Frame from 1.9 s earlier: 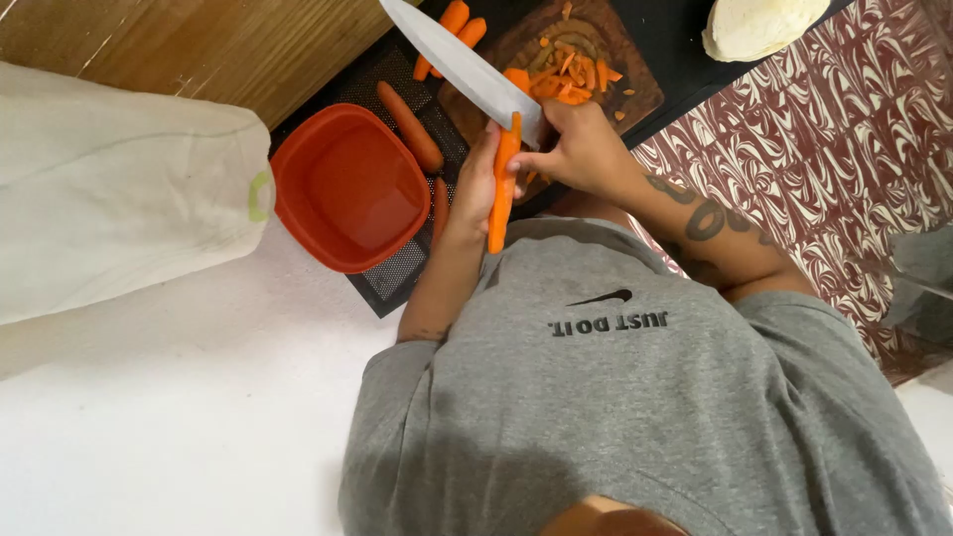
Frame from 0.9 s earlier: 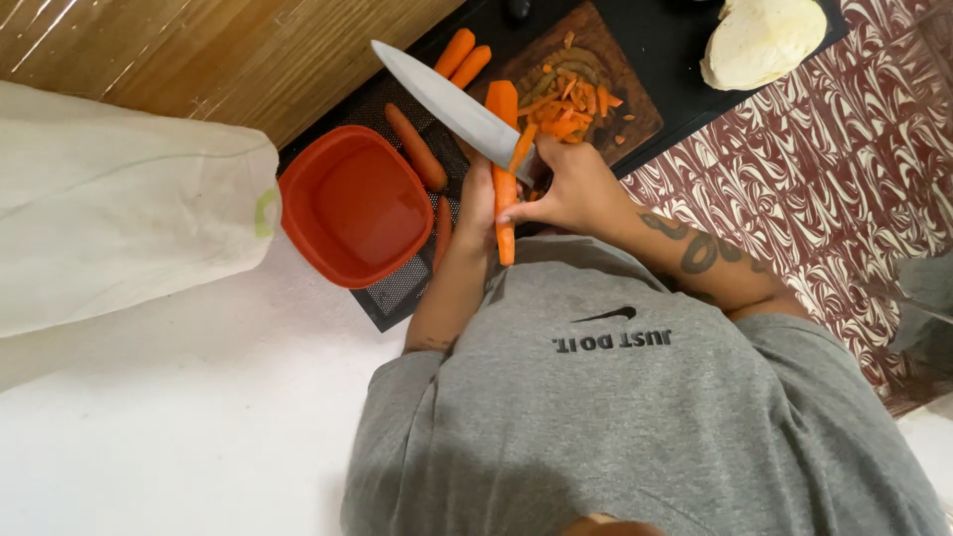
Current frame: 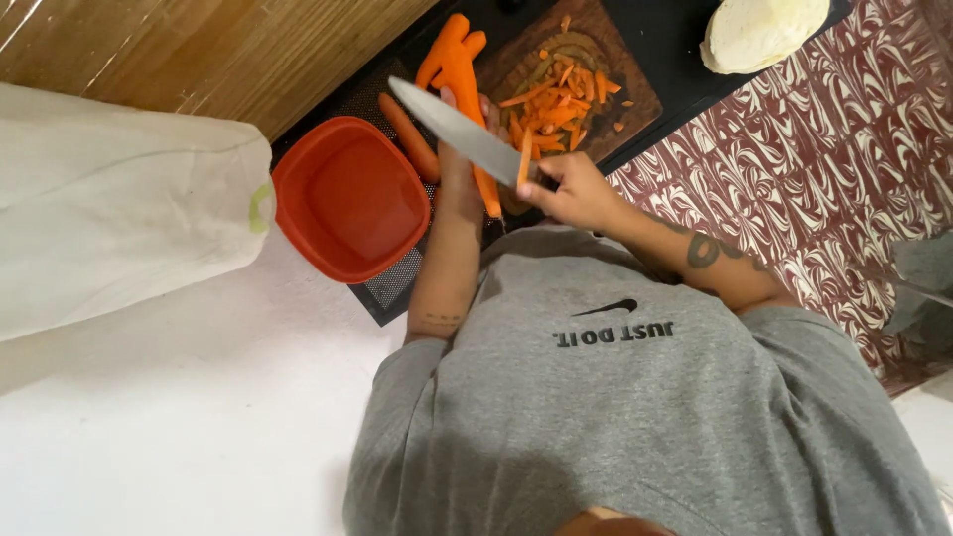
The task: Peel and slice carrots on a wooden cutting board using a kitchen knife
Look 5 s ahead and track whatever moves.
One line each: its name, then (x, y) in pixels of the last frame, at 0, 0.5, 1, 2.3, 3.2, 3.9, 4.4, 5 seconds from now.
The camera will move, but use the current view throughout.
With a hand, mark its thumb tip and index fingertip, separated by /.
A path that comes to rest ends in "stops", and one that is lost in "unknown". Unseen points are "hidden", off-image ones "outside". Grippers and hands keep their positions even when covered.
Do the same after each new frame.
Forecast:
large kitchen knife with black handle: (479, 146) (505, 101) (494, 102) (469, 152) (499, 128) (563, 154) (525, 143) (527, 123)
long tapered peeled carrot: (472, 122) (485, 136) (499, 142) hidden (480, 138) (420, 240) (394, 305) (390, 229)
left hand: (441, 90)/(477, 114) (451, 98)/(502, 113) (478, 100)/(506, 114) unknown
right hand: (516, 192)/(541, 205) (547, 116)/(555, 164) (503, 232)/(534, 142) (491, 237)/(533, 187) (521, 169)/(546, 171) (547, 122)/(556, 160) (526, 154)/(552, 169) (537, 160)/(549, 157)

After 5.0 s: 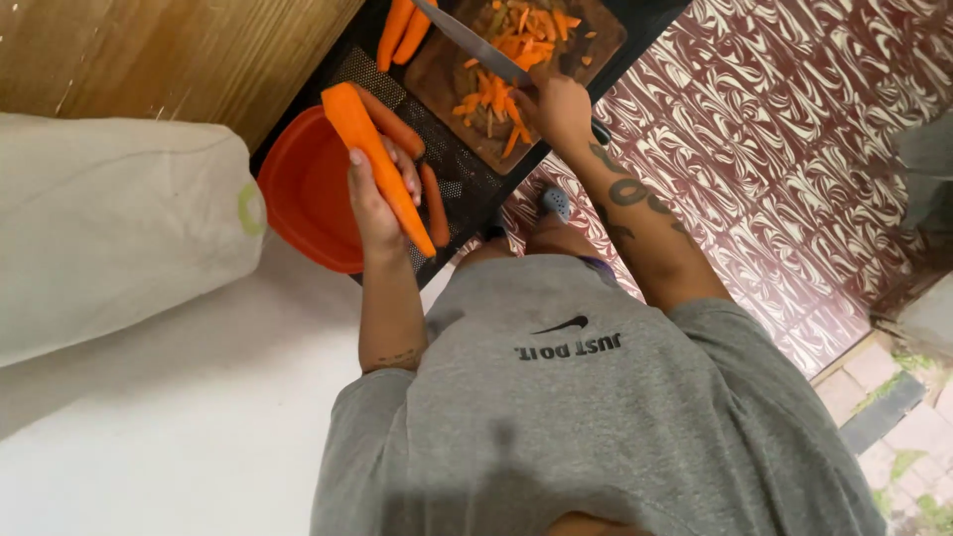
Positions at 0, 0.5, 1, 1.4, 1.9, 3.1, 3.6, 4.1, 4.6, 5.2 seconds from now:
large kitchen knife with black handle: (496, 61) (571, 64) (539, 91) (533, 17) outside (481, 26) (471, 24) (460, 30) outside (450, 53)
long tapered peeled carrot: (380, 165) (382, 176) (405, 160) (468, 116) (481, 94) (487, 94) (474, 88) (471, 88) (489, 86) (486, 75)
left hand: (354, 157)/(398, 160) (356, 159)/(398, 166) (378, 137)/(419, 148) (446, 100)/(479, 94) (460, 61)/(501, 77) (479, 71)/(492, 67) (463, 66)/(474, 61) (461, 61)/(479, 70) (478, 55)/(488, 68) (470, 53)/(486, 59)
right hand: (513, 97)/(525, 92) (558, 120)/(578, 91) (540, 136)/(557, 120) (524, 70)/(547, 47) (518, 62)/(529, 32) (482, 157)/(523, 98) (479, 155)/(523, 90) (478, 136)/(508, 99) (482, 151)/(515, 71) (473, 151)/(508, 112)

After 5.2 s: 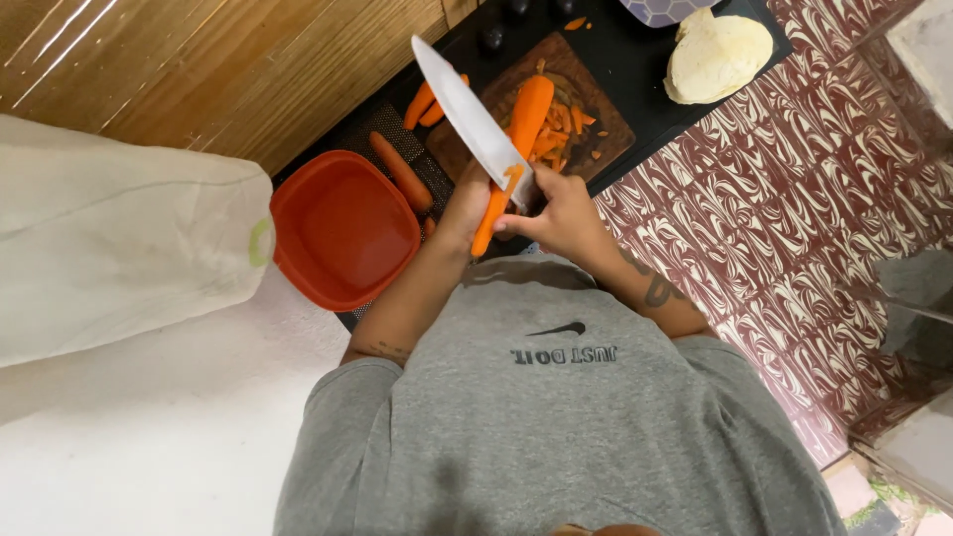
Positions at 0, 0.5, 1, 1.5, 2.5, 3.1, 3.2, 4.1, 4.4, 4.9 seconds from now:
large kitchen knife with black handle: (485, 140) (439, 212) (503, 134) (519, 133) (529, 113) (505, 117) (497, 124) (532, 91) (544, 100) (688, 112)
long tapered peeled carrot: (514, 161) (492, 134) (472, 126) (487, 123) (519, 126) (525, 114) (524, 115) (467, 102) (474, 120) (422, 61)
left hand: (502, 141)/(516, 147) (477, 101)/(502, 132) (455, 96)/(480, 126) (469, 102)/(497, 131) (512, 88)/(527, 95) (502, 96)/(514, 114) (504, 92)/(515, 113) (442, 80)/(488, 81) (464, 92)/(486, 82) (430, 68)/(423, 65)
right hand: (491, 227)/(529, 198) (473, 249)/(499, 235) (524, 149)/(522, 200) (528, 143)/(522, 177) (500, 218)/(538, 168) (500, 215)/(539, 180) (499, 216)/(538, 187) (551, 131)/(556, 159) (533, 146)/(556, 144) (655, 154)/(657, 167)

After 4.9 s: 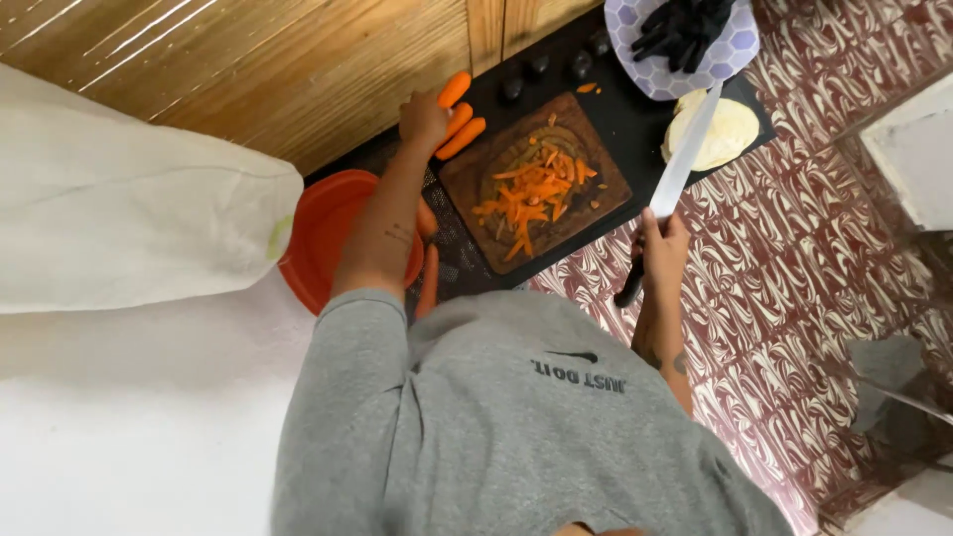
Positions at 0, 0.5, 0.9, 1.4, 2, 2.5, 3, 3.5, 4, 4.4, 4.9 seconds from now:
large kitchen knife with black handle: (676, 176) (684, 222) (668, 198) (651, 185) (686, 200) (643, 163) (614, 123) (559, 130) (543, 140) (528, 142) (548, 117)
thick unpeeled carrot: (429, 280) (429, 280) (429, 280) (432, 296) (456, 273) (545, 179) (566, 195) (541, 201) (548, 199) (527, 187) (507, 175)
left hand: (448, 107)/(441, 103) (454, 98)/(453, 98) (434, 113)/(427, 111) (458, 279)/(456, 271) (457, 273)/(455, 269) (537, 183)/(542, 147) (555, 183)/(578, 186) (547, 215)/(549, 179) (550, 215)/(550, 179) (545, 194)/(531, 166) (515, 182)/(502, 157)
right hand: (644, 209)/(645, 221) (659, 245)/(656, 257) (648, 229)/(647, 239) (634, 224)/(638, 230) (659, 229)/(656, 237) (621, 210)/(631, 198) (582, 186)/(596, 165) (536, 227)/(587, 192) (537, 218)/(577, 194) (537, 196)/(571, 202) (547, 143)/(560, 165)

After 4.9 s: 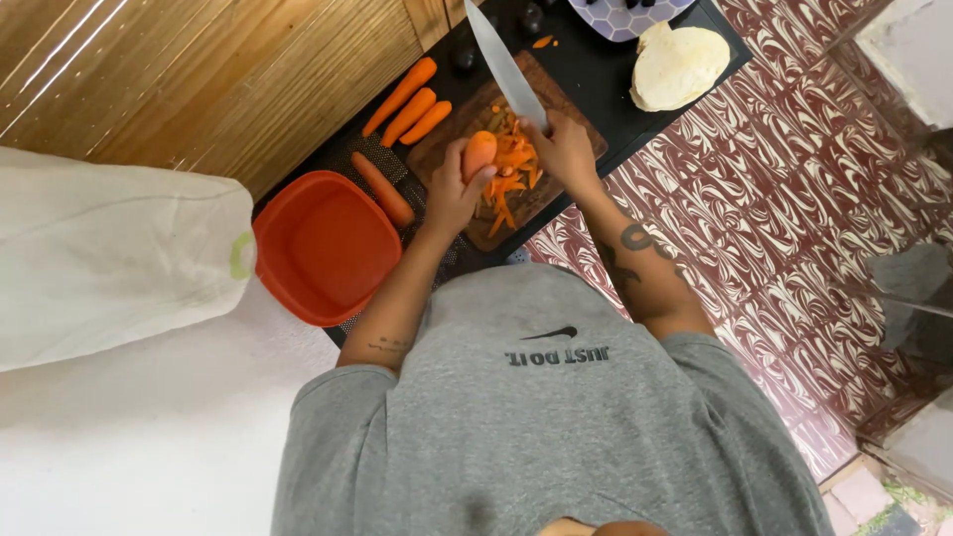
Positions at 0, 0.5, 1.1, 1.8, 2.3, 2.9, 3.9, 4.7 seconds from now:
large kitchen knife with black handle: (517, 89) (514, 108) (502, 128) (525, 104) (526, 113) (532, 99) (593, 73) (546, 102)
thick unpeeled carrot: (476, 161) (489, 210) (490, 225) (467, 203) (477, 209) (489, 204) (524, 196) (524, 217)
left hand: (492, 165)/(474, 140) (474, 176)/(507, 173) (475, 186)/(515, 201) (463, 168)/(481, 158) (493, 186)/(495, 166) (487, 175)/(500, 181) (501, 167)/(544, 179) (516, 186)/(540, 221)
right hand: (520, 117)/(539, 137) (503, 188)/(539, 151) (485, 231)/(529, 185) (529, 152)/(543, 165) (524, 167)/(542, 146) (522, 167)/(538, 138) (565, 176)/(614, 148) (532, 226)/(598, 166)

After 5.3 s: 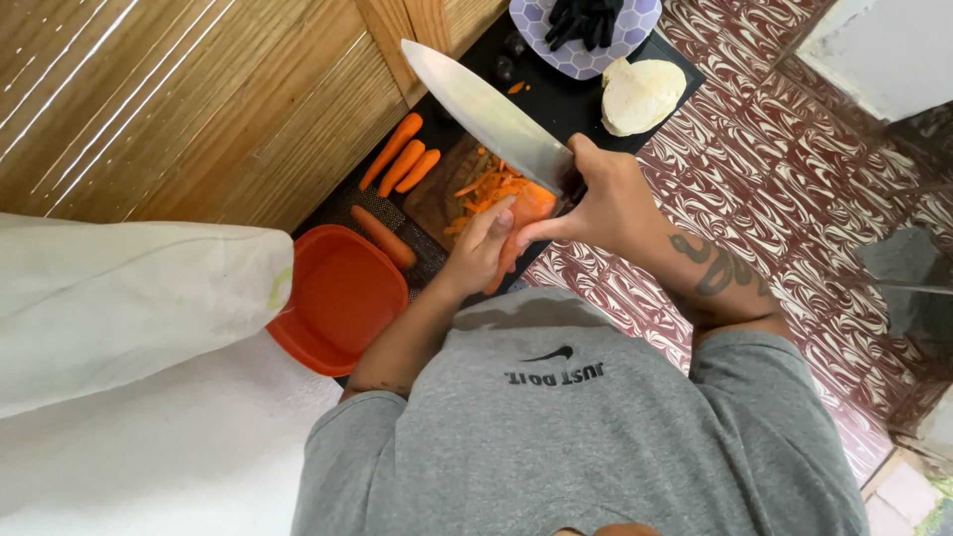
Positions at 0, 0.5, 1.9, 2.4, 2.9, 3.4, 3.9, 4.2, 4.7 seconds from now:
large kitchen knife with black handle: (506, 134) (505, 134) (477, 123) (475, 110) (461, 112) (455, 150) (455, 141) (453, 143) (440, 170)
thick unpeeled carrot: (514, 232) (512, 227) (501, 232) (497, 220) (489, 220) (490, 224) (486, 218) stops
left hand: (501, 212)/(528, 216) (501, 211)/(518, 199) (485, 189)/(514, 229) (475, 180)/(511, 209) (468, 177)/(502, 208) (471, 180)/(499, 201) (473, 175)/(502, 190) stops
right hand: (520, 242)/(570, 173) (520, 240)/(567, 170) (497, 234)/(539, 171) (492, 233)/(539, 160) (482, 227)/(528, 160) (484, 222)/(517, 169) (484, 250)/(523, 179) (481, 251)/(519, 182) (475, 245)/(514, 202)

